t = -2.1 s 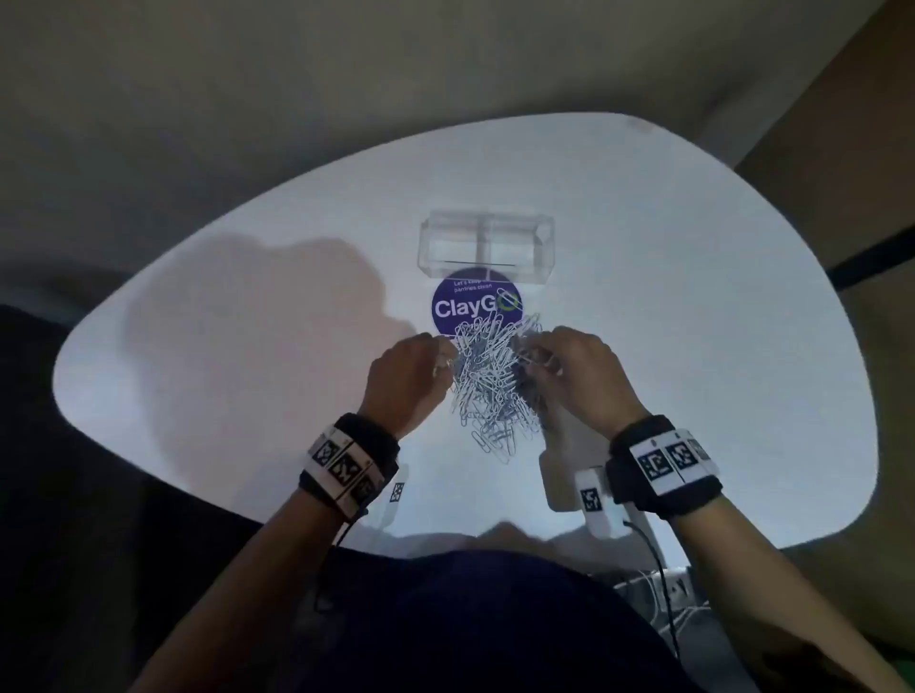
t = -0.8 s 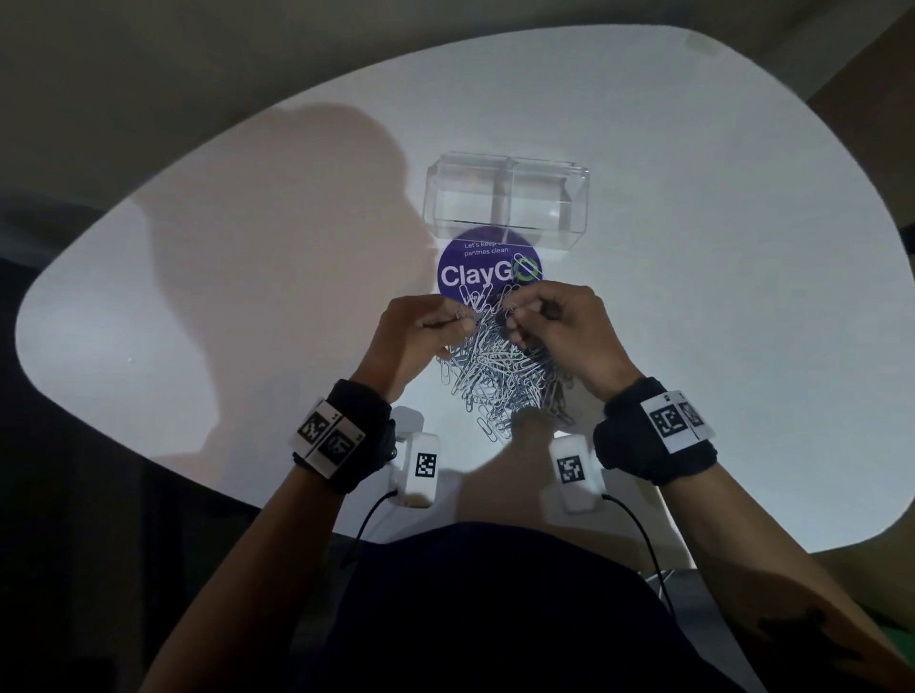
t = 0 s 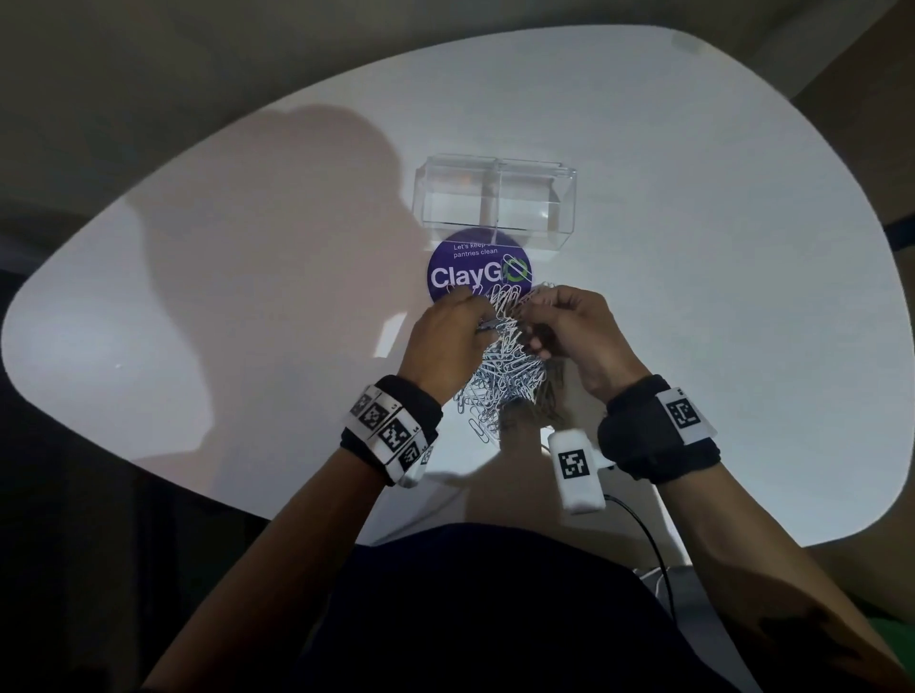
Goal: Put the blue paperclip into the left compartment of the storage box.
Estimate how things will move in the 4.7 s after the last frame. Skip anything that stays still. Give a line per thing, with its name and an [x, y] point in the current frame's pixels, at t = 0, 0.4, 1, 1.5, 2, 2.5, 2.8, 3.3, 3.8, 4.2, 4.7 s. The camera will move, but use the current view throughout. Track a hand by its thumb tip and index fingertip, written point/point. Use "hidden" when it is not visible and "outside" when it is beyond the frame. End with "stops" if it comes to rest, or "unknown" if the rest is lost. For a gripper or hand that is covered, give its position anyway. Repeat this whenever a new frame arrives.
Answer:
small bunch of blue paperclips: hidden hidden hidden hidden [422, 331] [450, 174] [449, 190] [447, 217] stops
small bunch of blue paperclips: [522, 316] [524, 289] [520, 289] [516, 288] [515, 287] [474, 165] [472, 179] [468, 199] stops
bunch of blue paperclips: hidden hidden hidden hidden hidden hidden hidden hidden [528, 357] [518, 349] [507, 340]
left hand: [495, 335]/[492, 324] [461, 327]/[451, 324] [443, 302]/[419, 324] [452, 332]/[453, 325] [433, 305]/[433, 322] [447, 184]/[456, 178] [439, 194]/[457, 180] [453, 350]/[451, 335] [447, 345]/[449, 351] [432, 329]/[441, 325] [442, 312]/[431, 340]
right hand: [524, 312]/[525, 316] [528, 281]/[517, 313] [488, 333]/[481, 335] [520, 288]/[515, 293] [518, 281]/[511, 278] [480, 177]/[460, 174] [474, 183]/[453, 170] [530, 324]/[513, 317] [532, 371]/[532, 367] [506, 336]/[496, 320] [516, 346]/[509, 343]

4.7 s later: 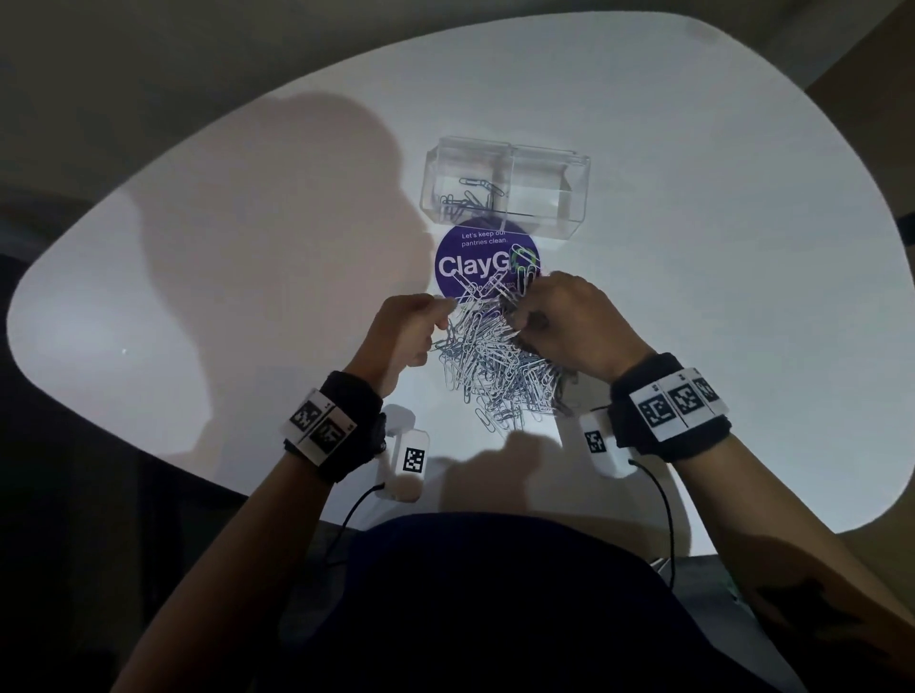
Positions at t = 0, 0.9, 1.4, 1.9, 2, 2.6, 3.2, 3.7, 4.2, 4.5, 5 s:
bunch of blue paperclips: hidden hidden [420, 322] [431, 321] [434, 321] [447, 321] [472, 307] [484, 312] [470, 308] [479, 302] [470, 313]
bunch of blue paperclips: [515, 330] [509, 318] [505, 311] hidden hidden hidden [532, 298] [539, 279] [547, 282] [552, 284] [560, 288]
left hand: [451, 301]/[439, 329] [442, 337]/[445, 329] [436, 331]/[436, 334] [442, 338]/[442, 333] [452, 349]/[453, 335] [448, 327]/[442, 332] [479, 299]/[475, 314] [498, 318]/[492, 306] [469, 312]/[479, 303] [486, 305]/[492, 300] [492, 307]/[484, 316]
right hand: [524, 336]/[517, 333] [491, 332]/[484, 315] [503, 321]/[507, 314] [522, 321]/[520, 305] [526, 319]/[520, 302] [504, 307]/[510, 307] [537, 307]/[529, 298] [538, 292]/[538, 281] [511, 305]/[505, 297] [549, 270]/[544, 292] [556, 270]/[553, 294]

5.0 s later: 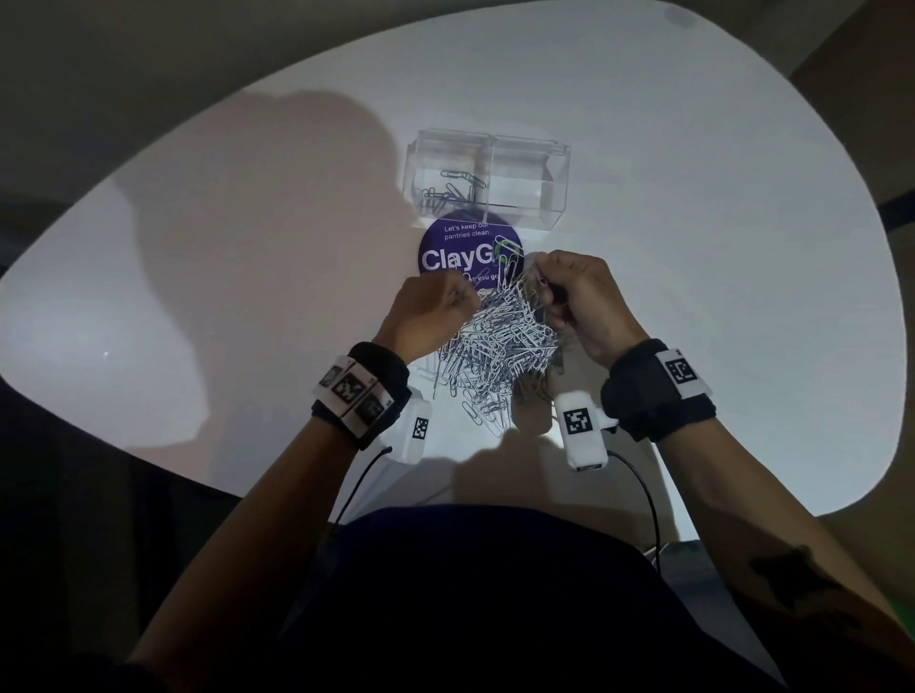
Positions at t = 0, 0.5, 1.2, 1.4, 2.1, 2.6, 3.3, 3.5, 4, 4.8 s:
bunch of blue paperclips: [453, 306] [444, 317] hidden hidden [467, 281] [480, 300] [467, 296] [463, 296] [453, 293] [444, 280]
bunch of blue paperclips: [542, 279] [538, 288] [551, 300] [541, 299] [510, 297] [499, 292] [484, 286] hidden hidden hidden
left hand: [475, 300]/[468, 309] [454, 306]/[462, 305] [488, 293]/[481, 301] [459, 291]/[466, 296] [477, 286]/[485, 283] [486, 295]/[491, 302] [436, 294]/[459, 287] [447, 277]/[441, 291] [462, 293]/[466, 300] [447, 285]/[454, 281]
right hand: [538, 261]/[535, 285] [528, 276]/[528, 265] [563, 237]/[529, 273] [548, 267]/[552, 290] [523, 319]/[511, 322] [524, 298]/[515, 281] [500, 300]/[486, 296] [507, 304]/[501, 308] [494, 288]/[487, 282] [487, 263]/[493, 257]

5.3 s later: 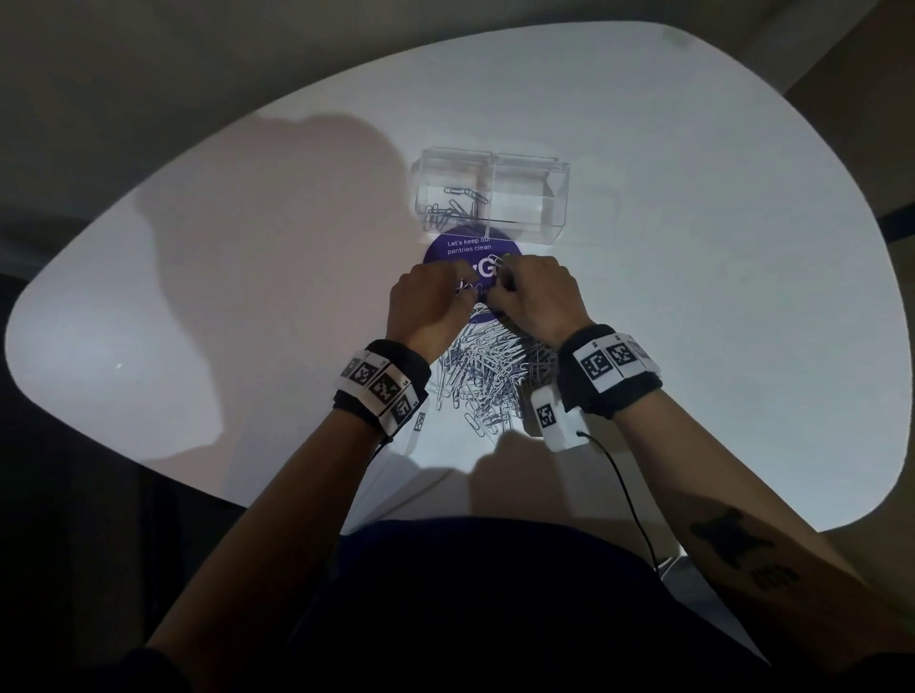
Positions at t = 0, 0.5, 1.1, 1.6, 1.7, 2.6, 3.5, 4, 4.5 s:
bunch of blue paperclips: hidden hidden [455, 269] [465, 181] [465, 183] [456, 207] stops
bunch of blue paperclips: hidden [510, 291] [502, 237] [479, 173] [478, 176] [465, 203] stops
few blue paperclips: hidden hidden hidden hidden hidden hidden [458, 360] [480, 347] [474, 369]
few blue paperclips: hidden hidden hidden hidden hidden hidden hidden [515, 347] [558, 345]
left hand: [473, 284]/[475, 279] [481, 294]/[474, 295] [447, 247]/[457, 260] [447, 186]/[458, 162] [431, 173]/[450, 162] [499, 369]/[498, 351] [466, 361]/[468, 362] [492, 352]/[493, 351] [480, 373]/[485, 376]
right hand: [490, 293]/[506, 299] [509, 288]/[509, 290] [512, 236]/[501, 237] [494, 172]/[482, 169] [487, 168]/[472, 160] [518, 399]/[518, 358] [535, 380]/[526, 374] [499, 358]/[502, 351] [567, 351]/[586, 356]

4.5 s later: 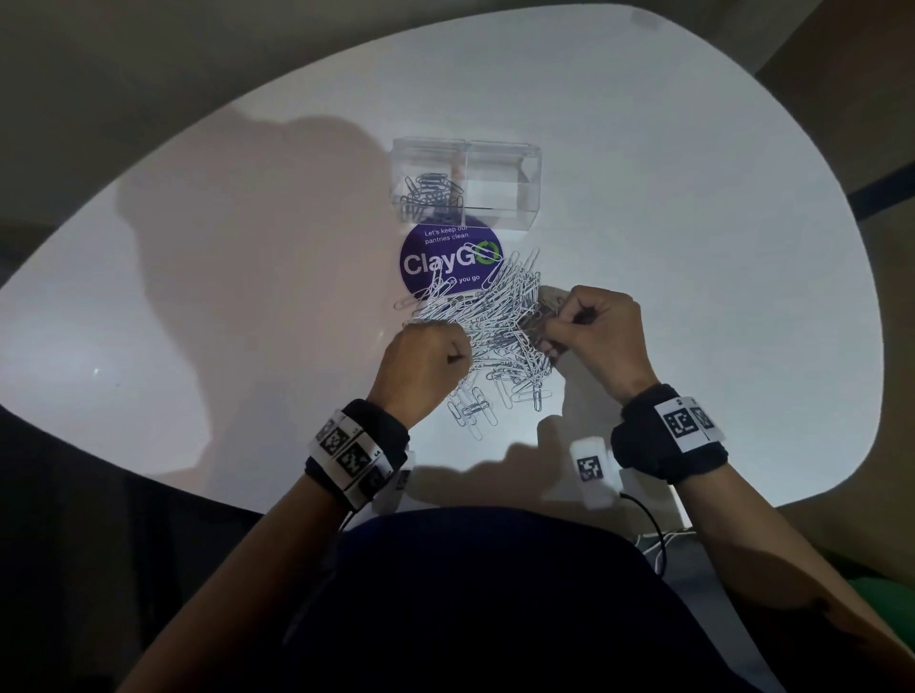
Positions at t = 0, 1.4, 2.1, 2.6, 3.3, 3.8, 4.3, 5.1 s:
few blue paperclips: [456, 357] [431, 323] [425, 313] [457, 342] [423, 332] [421, 333] [430, 332] [409, 342]
few blue paperclips: [538, 329] [512, 314] [505, 304] [494, 320] [480, 340] [481, 341] [463, 336] [483, 365]
left hand: [462, 361]/[466, 363] [441, 329]/[438, 336] [430, 317]/[432, 310] [464, 343]/[458, 338] [439, 342]/[437, 349] [440, 340]/[445, 334] [444, 338]/[452, 337] [429, 324]/[420, 344]
right hand: [547, 335]/[565, 338] [515, 311]/[519, 317] [509, 302]/[500, 310] [535, 267]/[493, 308] [475, 352]/[482, 347] [487, 350]/[476, 342] [468, 345]/[469, 349] [474, 381]/[479, 366]

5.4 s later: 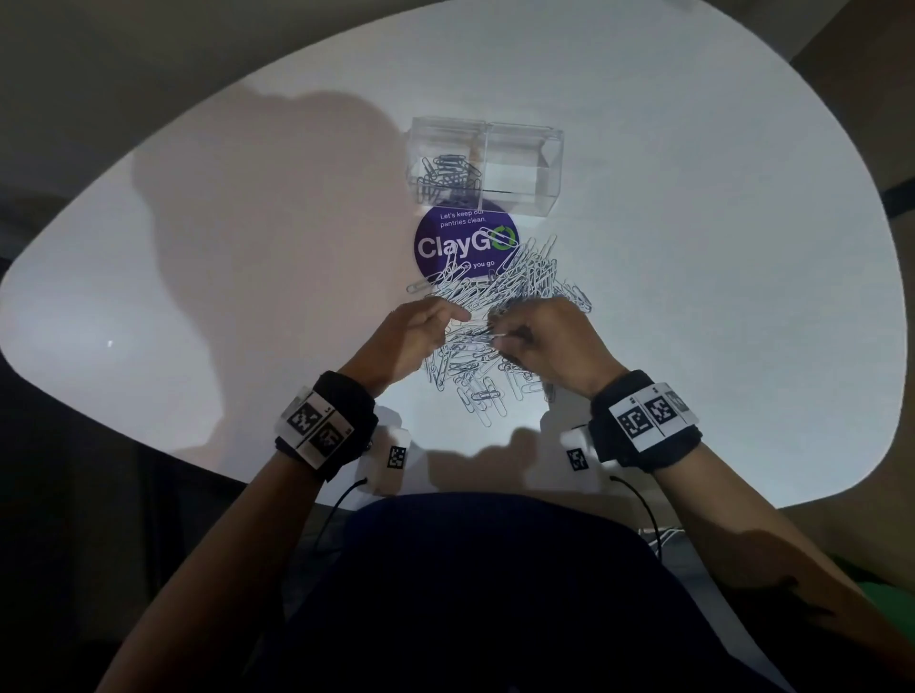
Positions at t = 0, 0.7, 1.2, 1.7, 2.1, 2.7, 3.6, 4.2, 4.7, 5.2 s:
few blue paperclips: [429, 329] [445, 338] [438, 334] [431, 331] [425, 328] hidden hidden [398, 345] hidden hidden
few blue paperclips: [499, 336] [506, 309] [508, 312] [504, 316] [507, 315] hidden hidden hidden hidden hidden
left hand: [445, 307]/[462, 327] [468, 344]/[461, 348] [461, 319]/[448, 330] [456, 319]/[440, 326] [443, 312]/[443, 318] [468, 362]/[437, 362] [431, 386]/[437, 384] [406, 337]/[411, 327] [444, 388]/[453, 375] [452, 365]/[447, 369]
right hand: [493, 343]/[494, 342] [507, 312]/[504, 310] [512, 312]/[505, 315] [510, 315]/[502, 325] [506, 319]/[511, 337] [478, 374]/[465, 359] [499, 359]/[501, 360] [482, 366]/[469, 359] [487, 353]/[475, 347] [486, 354]/[492, 358]

